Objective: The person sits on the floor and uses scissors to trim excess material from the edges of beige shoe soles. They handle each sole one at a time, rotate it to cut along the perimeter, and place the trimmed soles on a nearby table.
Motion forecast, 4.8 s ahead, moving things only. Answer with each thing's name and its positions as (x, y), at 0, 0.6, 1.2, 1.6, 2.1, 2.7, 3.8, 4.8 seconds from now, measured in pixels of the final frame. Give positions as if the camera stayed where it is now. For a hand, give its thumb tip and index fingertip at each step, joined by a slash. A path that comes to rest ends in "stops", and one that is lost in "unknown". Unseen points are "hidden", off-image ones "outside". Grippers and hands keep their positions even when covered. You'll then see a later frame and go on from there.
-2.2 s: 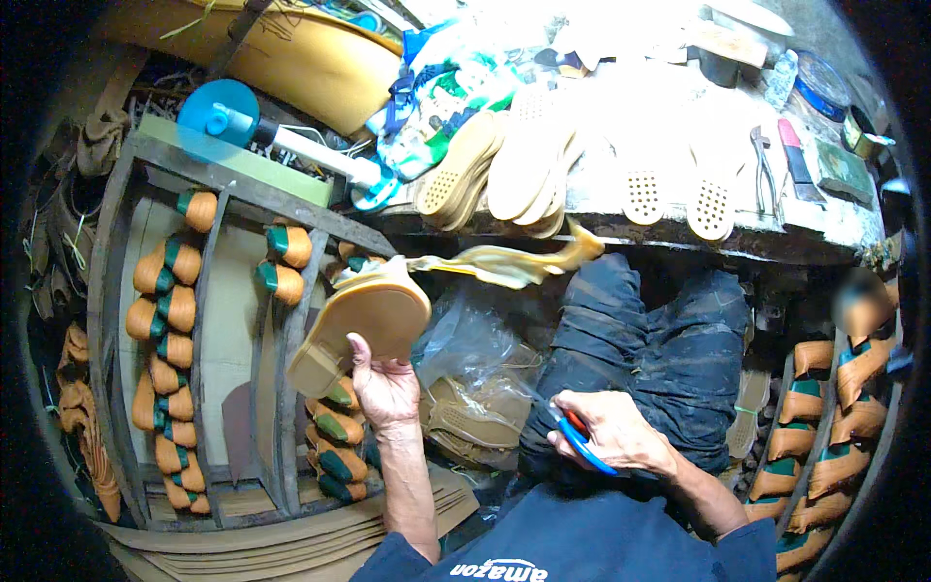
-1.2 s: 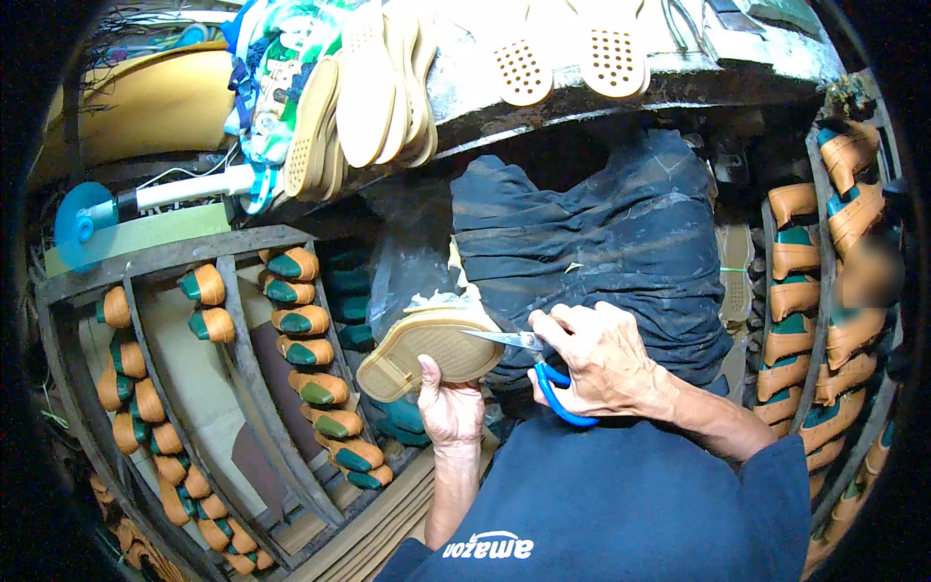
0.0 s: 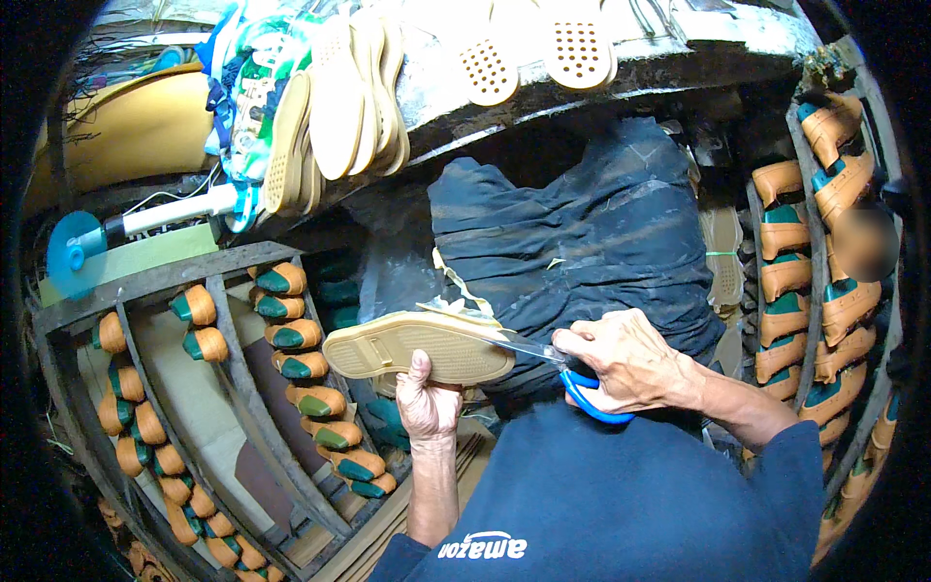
beige rubber shoe sole: (419, 349) (429, 353) (429, 351) (444, 355) (442, 349) (458, 349) (462, 329) (474, 345)
scissors with blue and orange handles: (560, 362) (562, 367) (583, 373) (573, 371) (585, 373) (585, 371) (587, 366) (567, 367)
thin strip of excess rubber: (457, 285) (467, 293) (464, 297) (470, 298) (473, 299) (480, 297) (471, 291) (467, 293)
left hand: (417, 354)/(408, 319) (431, 359)/(422, 323) (437, 361)/(420, 324) (461, 368)/(443, 327) (463, 369)/(443, 324) (483, 374)/(469, 329) (471, 353)/(458, 311) (483, 358)/(464, 315)
right hand: (569, 383)/(572, 352) (571, 384)/(571, 355) (591, 394)/(589, 361) (584, 396)/(579, 359) (591, 393)/(589, 363) (591, 384)/(594, 363) (594, 382)/(596, 362) (575, 392)/(575, 355)

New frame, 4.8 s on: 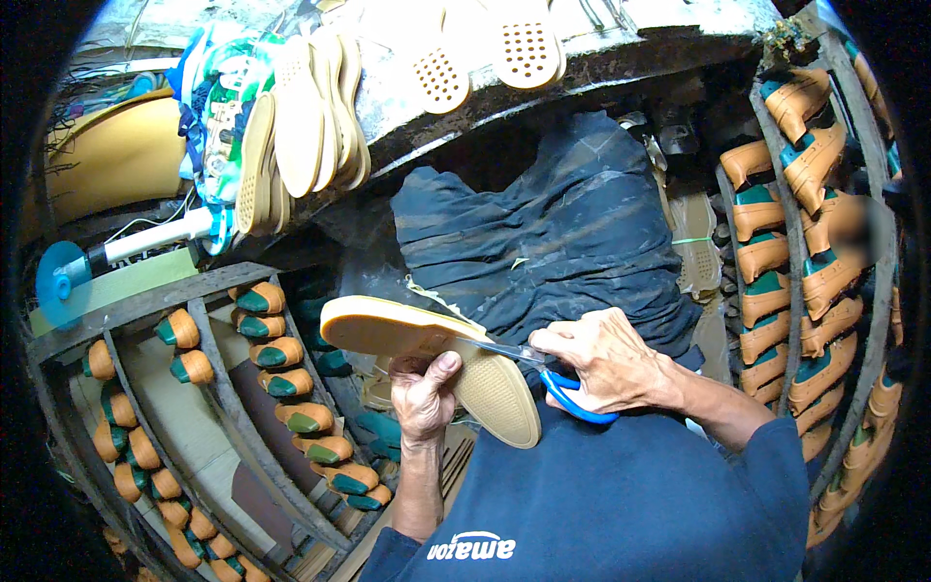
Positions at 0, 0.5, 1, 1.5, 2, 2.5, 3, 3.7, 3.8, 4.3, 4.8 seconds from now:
beige rubber shoe sole: (444, 349) (294, 363) (546, 257) (779, 173) (722, 150) (785, 206) hidden (604, 234) (559, 246) (415, 295) (446, 337)
scissors with blue and orange handles: (538, 364) (534, 371) (625, 302) (832, 288) (802, 259) (831, 348) hidden (722, 344) (688, 319) (558, 319) (541, 345)
thin strip of excess rubber: (433, 298) (357, 291) (447, 252) (520, 222) (586, 193) (602, 194) (758, 309) (648, 272) (632, 267) (551, 245) (581, 262)
left hand: (454, 361)/(432, 320) (236, 332)/(246, 311) (558, 267)/(552, 235) (566, 541)/(519, 560) (463, 580)/outside (222, 558)/(293, 543) (260, 573)/(321, 551) (249, 481)/(307, 490) (307, 351)/(348, 374) (416, 294)/(403, 260) (448, 335)/(424, 303)
right hand: (548, 388)/(545, 352) (529, 386)/(517, 334) (589, 326)/(585, 287) (799, 256)/(821, 204) (746, 240)/(777, 184) (786, 291)/(825, 246) unknown

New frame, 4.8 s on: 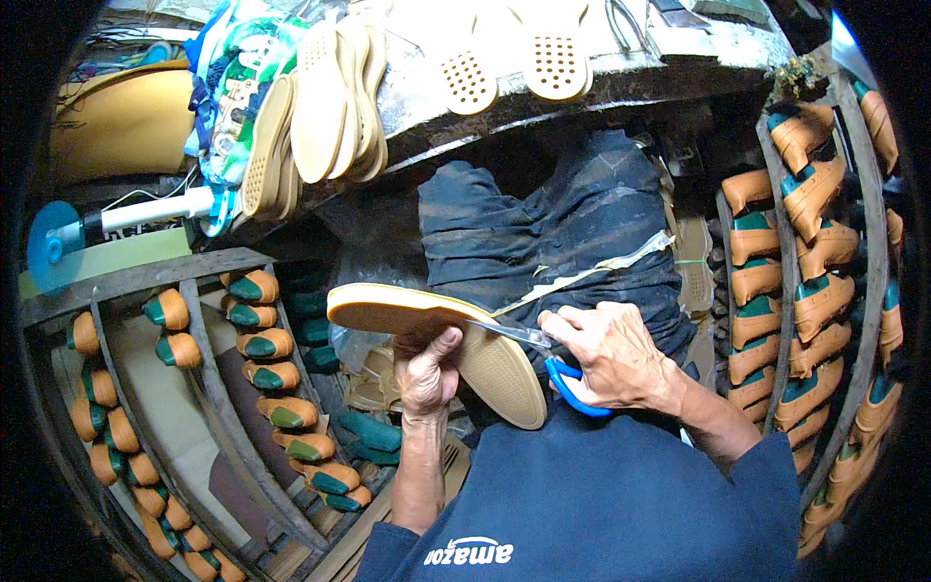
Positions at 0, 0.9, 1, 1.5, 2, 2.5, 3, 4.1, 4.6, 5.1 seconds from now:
beige rubber shoe sole: (451, 338) (467, 346) (466, 342) (482, 339) (473, 335) (480, 340) (462, 336) (453, 336) (468, 343) (463, 352)
scissors with blue and orange handles: (547, 351) (562, 356) (561, 349) (554, 341) (547, 343) (541, 329) (529, 336) (505, 324) (511, 318) (516, 319)
thin strip of excess rubber: (589, 272) (585, 267) (587, 265) (580, 260) (584, 255) (580, 247) (573, 243) (562, 244) (578, 249) (614, 215)
left hand: (453, 336)/(431, 302) (470, 341)/(458, 310) (475, 338)/(464, 306) (488, 339)/(478, 302) (473, 320)/(468, 298) (457, 313)/(473, 289) (449, 311)/(451, 285) (422, 309)/(423, 277) (447, 320)/(444, 280) (450, 331)/(444, 291)
right hand: (554, 364)/(554, 331) (571, 373)/(567, 335) (570, 372)/(568, 331) (562, 356)/(566, 330) (544, 367)/(558, 331) (544, 339)/(551, 321) (527, 359)/(538, 326) (511, 340)/(514, 306) (519, 333)/(525, 303) (519, 341)/(528, 298)

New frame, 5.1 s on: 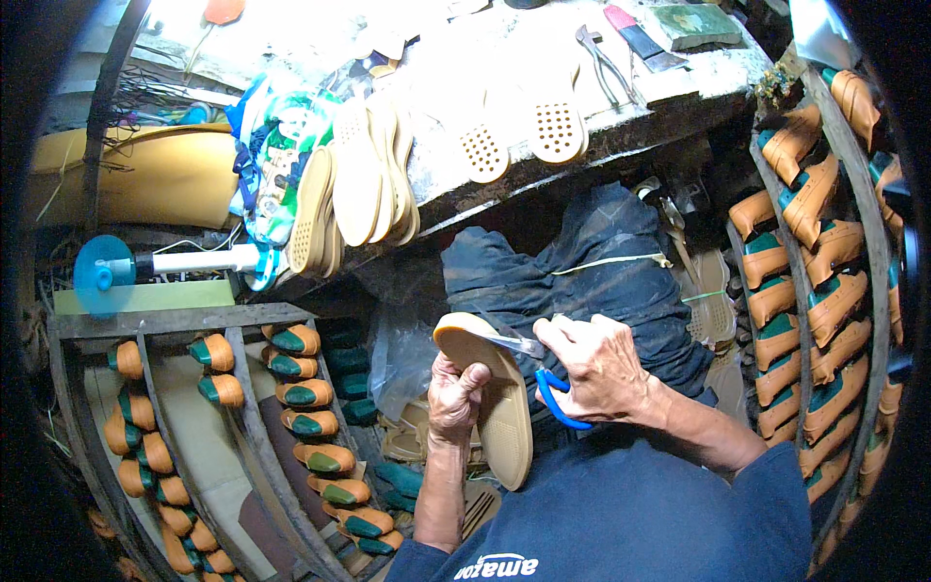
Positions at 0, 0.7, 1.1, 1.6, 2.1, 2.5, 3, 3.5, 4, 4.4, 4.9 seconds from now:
beige rubber shoe sole: (492, 390) (489, 406) (498, 416) (493, 403) (500, 410) (504, 419) (508, 428) (508, 426) (510, 425) (515, 427) (544, 327)
scissors with blue and orange handles: (537, 358) (579, 367) (572, 377) (580, 393) (563, 389) (571, 389) (585, 392) (598, 396) (610, 399) (607, 401) (617, 329)
left hand: (480, 372)/(474, 338) (493, 393)/(492, 360) (505, 402)/(507, 366) (492, 389)/(490, 356) (503, 399)/(502, 364) (513, 411)/(514, 374) (521, 417)/(524, 383) (523, 421)/(527, 389) (527, 424)/(527, 401) (532, 430)/(530, 405) (542, 415)/(563, 383)
right hand: (541, 378)/(546, 338) (589, 382)/(584, 347) (575, 392)/(579, 362) (581, 418)/(583, 380) (567, 419)/(565, 364) (571, 407)/(574, 363) (593, 410)/(588, 370) (610, 414)/(602, 374) (620, 417)/(611, 379) (620, 418)/(610, 382) (587, 356)/(575, 319)

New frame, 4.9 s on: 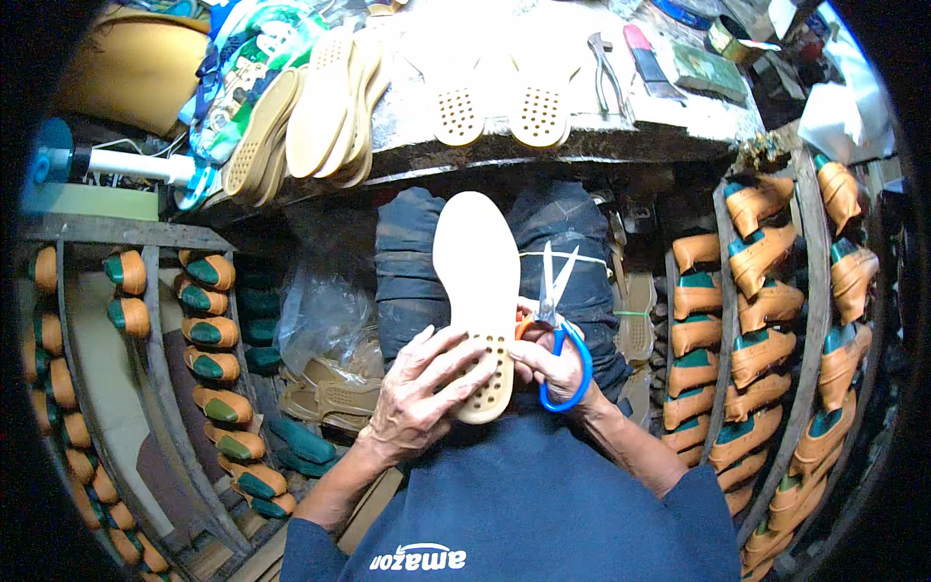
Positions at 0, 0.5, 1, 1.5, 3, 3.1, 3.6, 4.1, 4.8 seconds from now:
beige rubber shoe sole: (477, 306) (503, 296) (441, 343) (437, 372) (408, 320) (423, 320) (405, 86) (461, 70) (461, 70)
scissors with blue and orange handles: (550, 323) (560, 311) (481, 352) (499, 343) (610, 275) (651, 259) (580, 280) (597, 281) (553, 316)
left hand: (461, 396)/(489, 366) (442, 358)/(430, 318) (406, 333)/(397, 292) (422, 364)/(410, 330) (393, 328)/(410, 290) (410, 320)/(434, 294) (452, 127)/(415, 99) (485, 158)/(444, 112) (448, 314)/(437, 278)
right hand: (516, 344)/(508, 304) (541, 337)/(536, 294) (499, 349)/(464, 357) (484, 366)/(476, 354) (588, 284)/(588, 257) (629, 262)/(645, 229) (570, 288)/(588, 251) (593, 283)/(608, 257) (552, 341)/(566, 301)

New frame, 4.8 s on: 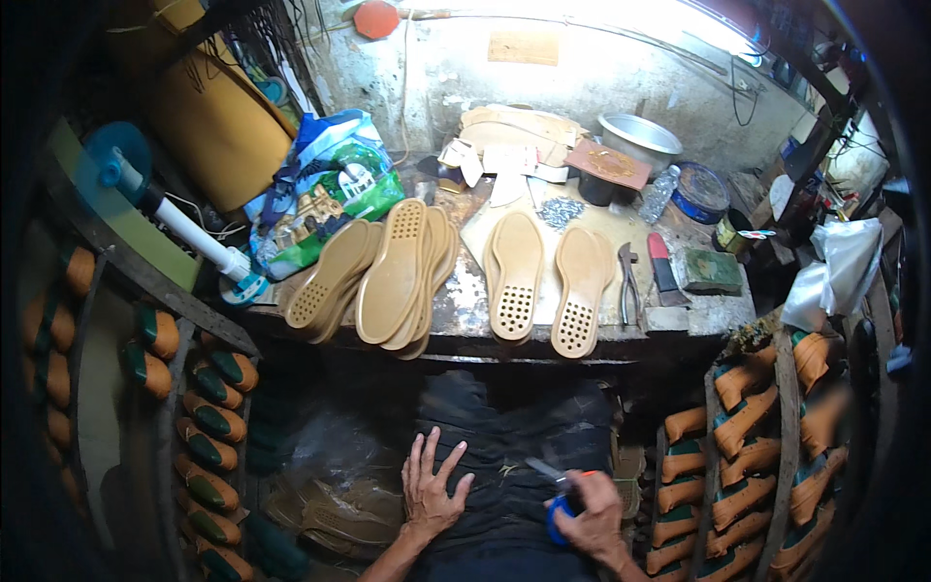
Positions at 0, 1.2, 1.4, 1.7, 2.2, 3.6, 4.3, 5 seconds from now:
beige rubber shoe sole: (579, 290) (579, 290) (579, 290) (579, 290) (579, 290) (579, 281) (557, 282) (556, 281)
beige rubber shoe sole: (391, 272) (402, 257) (410, 255) (421, 258) (414, 274) stops
left hand: (468, 477)/(464, 446) (419, 307)/(378, 264) (424, 313)/(391, 266) (435, 319)/(404, 271) (451, 454)/(435, 420) (530, 323)/(516, 292) (522, 327)/(507, 297) (519, 338)/(500, 290)
right hand: (557, 505)/(573, 475) (548, 485)/(549, 475) (550, 481)/(551, 471) (549, 481)/(550, 473) (548, 481)/(549, 474) (568, 332)/(582, 305) (546, 337)/(565, 308) (529, 337)/(546, 306)

